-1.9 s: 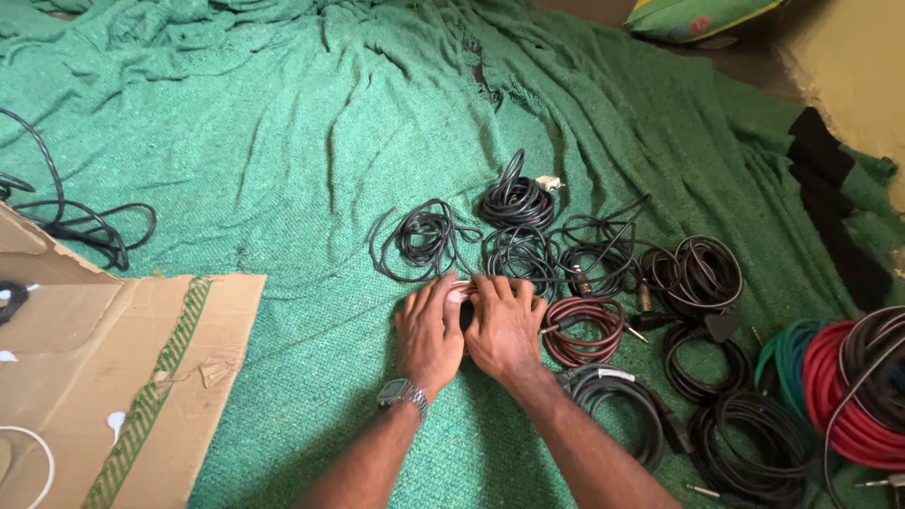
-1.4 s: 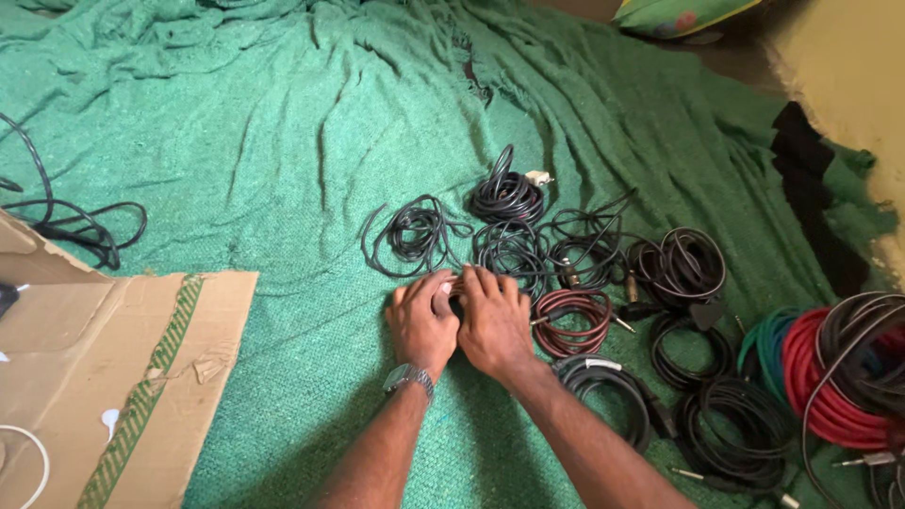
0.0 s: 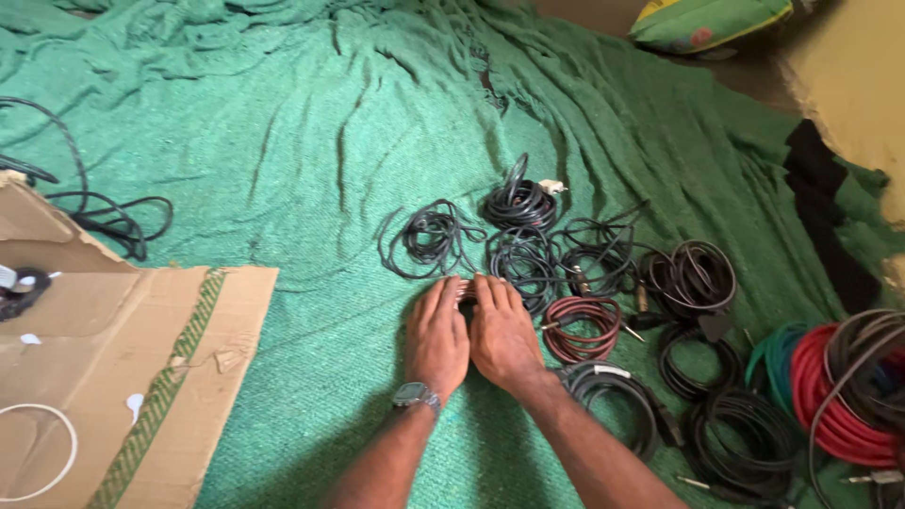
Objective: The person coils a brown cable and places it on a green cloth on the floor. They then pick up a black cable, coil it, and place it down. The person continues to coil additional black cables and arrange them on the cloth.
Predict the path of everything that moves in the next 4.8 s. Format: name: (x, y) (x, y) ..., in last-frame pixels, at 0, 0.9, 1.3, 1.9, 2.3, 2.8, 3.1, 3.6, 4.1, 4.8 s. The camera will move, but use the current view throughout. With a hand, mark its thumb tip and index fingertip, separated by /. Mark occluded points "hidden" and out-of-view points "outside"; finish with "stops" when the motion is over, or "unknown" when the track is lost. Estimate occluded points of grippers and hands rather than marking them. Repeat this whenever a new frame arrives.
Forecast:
copper-brown coiled cable: (467, 304) (474, 306) (468, 306) (467, 323) (421, 349) stops
black microphone cable with silver plugs: (868, 368) hidden hidden hidden (791, 332) (658, 303) (608, 314) (561, 316) (562, 313) (560, 295)
left hand: (455, 310)/(453, 277) (469, 315)/(468, 281) (469, 314)/(464, 280) (472, 315)/(464, 283) (446, 301)/(423, 275) (490, 281)/(468, 266) (485, 291)/(470, 278) (550, 299)/(516, 279) (547, 328)/(513, 298) (544, 279)/(527, 274)
right hand: (478, 312)/(482, 277) (485, 330)/(489, 289) (484, 331)/(491, 291) (757, 314)/(757, 287) (756, 290)/(777, 277) (654, 267)/(669, 243) (603, 281)/(611, 259) (588, 306)/(608, 278) (578, 332)/(602, 312) (594, 280)/(615, 256)

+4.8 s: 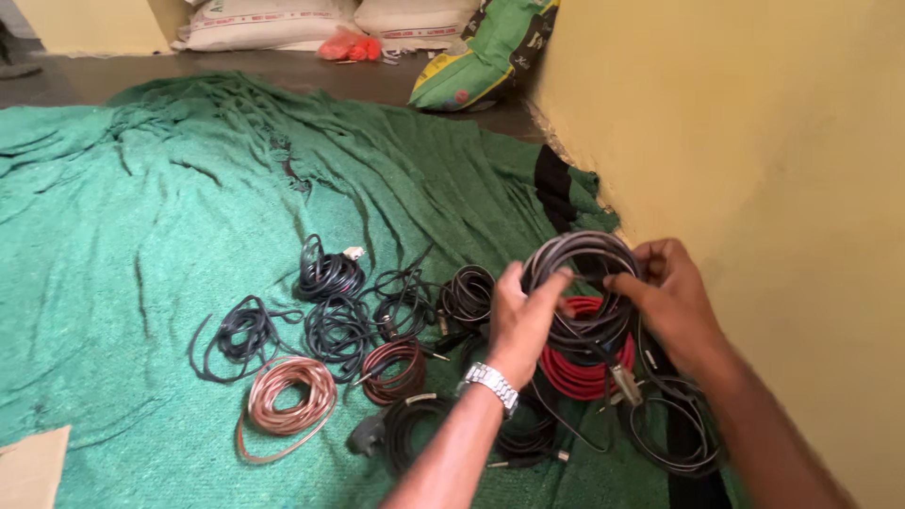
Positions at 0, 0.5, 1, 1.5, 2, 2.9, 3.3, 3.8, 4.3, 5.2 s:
black microphone cable with silver plugs: (581, 290) (483, 275) (453, 303) (491, 328) (433, 338) (391, 331) (426, 350) (449, 358) (400, 389) (355, 369)
left hand: (567, 275)/(548, 270) (455, 247)/(446, 245) (425, 285)/(418, 298) (474, 330)/(466, 319) (416, 311)/(408, 316) (387, 292)/(382, 300) (421, 310)/(406, 314) (453, 302)/(415, 319) (441, 273)/(453, 259) (473, 280)/(481, 240)
right hand: (612, 278)/(632, 257) (562, 261)/(547, 267) (515, 306)/(505, 304) (525, 323)/(531, 313) (557, 383)/(556, 389) (683, 369)/(685, 359) (664, 357)/(682, 357) (552, 310)/(565, 300) (565, 311)/(571, 311) (557, 293)/(558, 304)

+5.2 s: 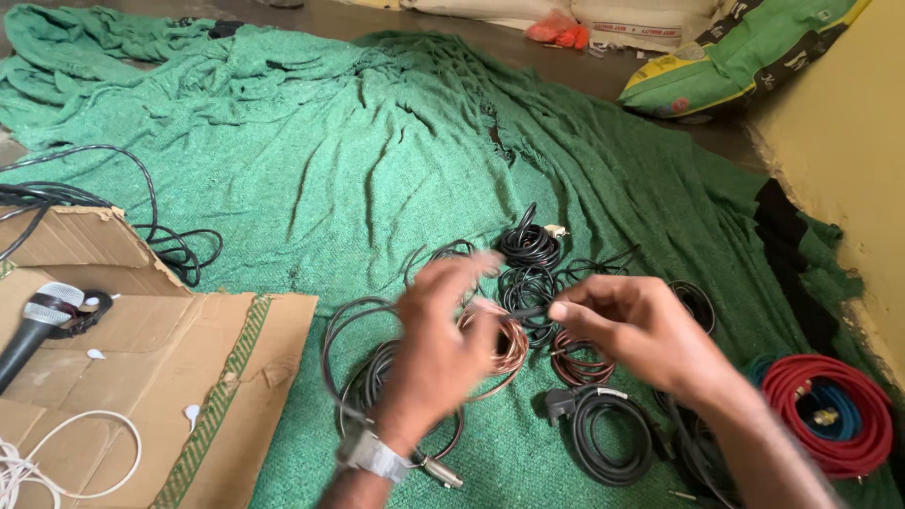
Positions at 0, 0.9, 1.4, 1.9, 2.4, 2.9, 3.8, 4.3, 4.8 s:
black microphone cable with silver plugs: (373, 385) (377, 380) (382, 377) (426, 390) (402, 377) (398, 364) (455, 384) (413, 377) (428, 381)
left hand: (482, 302)/(490, 267) (485, 315)/(496, 293) (491, 320)/(500, 258) (409, 270)/(387, 245) (555, 336)/(553, 367) (510, 284)/(568, 297) (397, 236)/(432, 248) (536, 319)/(525, 319) (573, 346)/(559, 408)
right hand: (557, 314)/(557, 325) (534, 322)/(531, 318) (559, 315)/(551, 319) (597, 291)/(573, 270) (579, 296)/(574, 254) (578, 316)/(573, 319) (508, 463)/(507, 459) (544, 417)/(536, 411) (592, 372)/(590, 367)

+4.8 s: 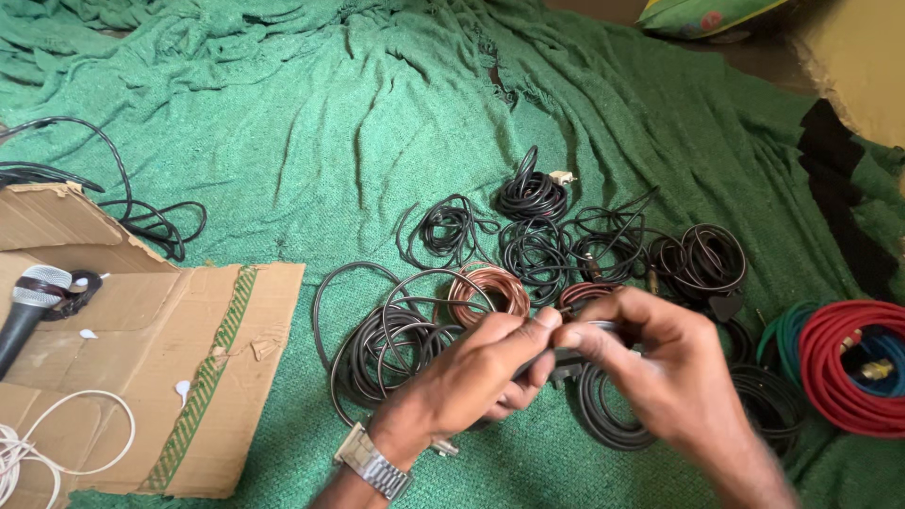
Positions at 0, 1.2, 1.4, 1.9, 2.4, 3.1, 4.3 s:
black microphone cable with silver plugs: (394, 353) (426, 357) (438, 358) (388, 351) (401, 356) (442, 288) (400, 350)
left hand: (548, 309)/(536, 378) (333, 199)/(382, 234) (409, 228)/(427, 248) (516, 301)/(510, 316) (539, 280)/(545, 360) (418, 209)/(451, 263) (564, 323)/(538, 392)
right hand: (579, 336)/(578, 331) (522, 373)/(530, 396) (518, 393)/(528, 413) (566, 345)/(562, 340) (588, 299)/(571, 287) (509, 372)/(517, 399) (584, 322)/(579, 299)

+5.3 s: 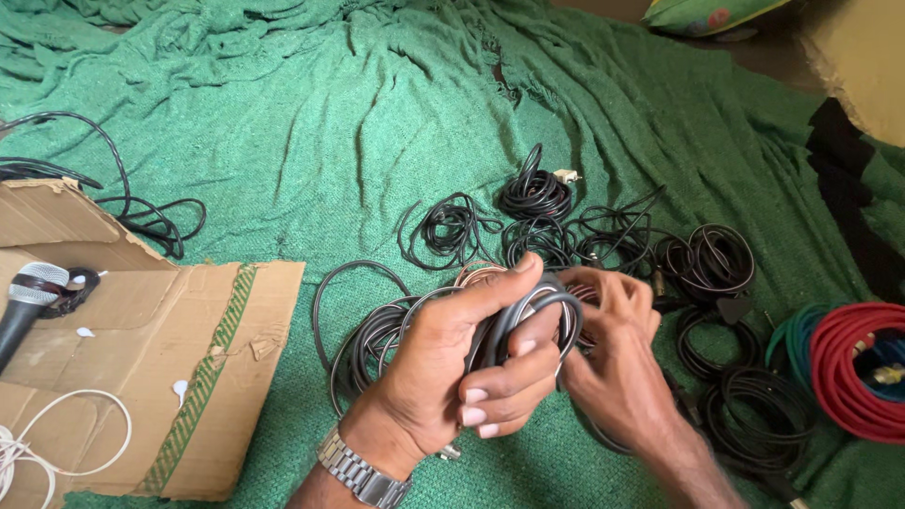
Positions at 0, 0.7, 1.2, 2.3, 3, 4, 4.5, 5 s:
black microphone cable with silver plugs: (520, 322) (513, 314) (439, 277) (505, 286) (456, 290) (456, 278) (464, 305) (516, 319)
left hand: (516, 255)/(508, 346) (494, 236)/(529, 324) (395, 199)/(443, 259) (583, 326)/(549, 301) (520, 307)/(482, 339) (531, 294)/(517, 308) (508, 280)/(499, 315) (488, 246)/(480, 291)
right hand: (554, 343)/(547, 313) (520, 359)/(541, 328) (549, 325)/(547, 310) (529, 374)/(518, 341) (596, 305)/(596, 305) (572, 331)/(558, 299) (614, 295)/(600, 310) (587, 287)/(568, 295)

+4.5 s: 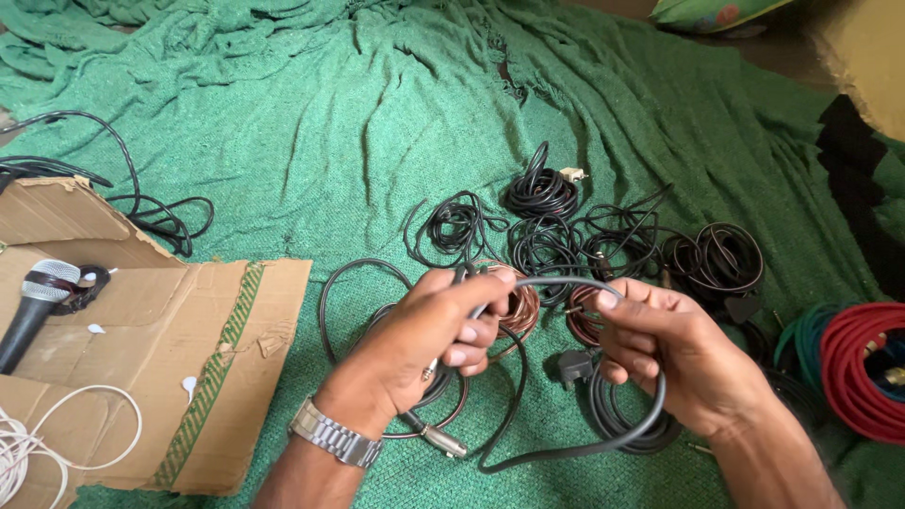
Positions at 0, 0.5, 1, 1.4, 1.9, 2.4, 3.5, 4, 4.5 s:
black microphone cable with silver plugs: (464, 304) (516, 318) (447, 302) (463, 286) (480, 326) (531, 358) (416, 280) (460, 280) (419, 256)
left hand: (508, 279)/(499, 314) (487, 244)/(479, 290) (410, 223)/(444, 256) (529, 308)/(490, 335) (554, 353)/(496, 402) (534, 314)/(523, 359) (402, 212)/(426, 251) (529, 303)/(505, 299) (469, 233)/(465, 291)
right hand: (616, 294)/(601, 310) (589, 286)/(569, 294) (481, 391)/(489, 403) (505, 406)/(515, 421) (563, 323)/(568, 308) (543, 337)/(530, 312) (500, 397)/(500, 404) (514, 382)/(502, 396) (488, 439)/(497, 439)

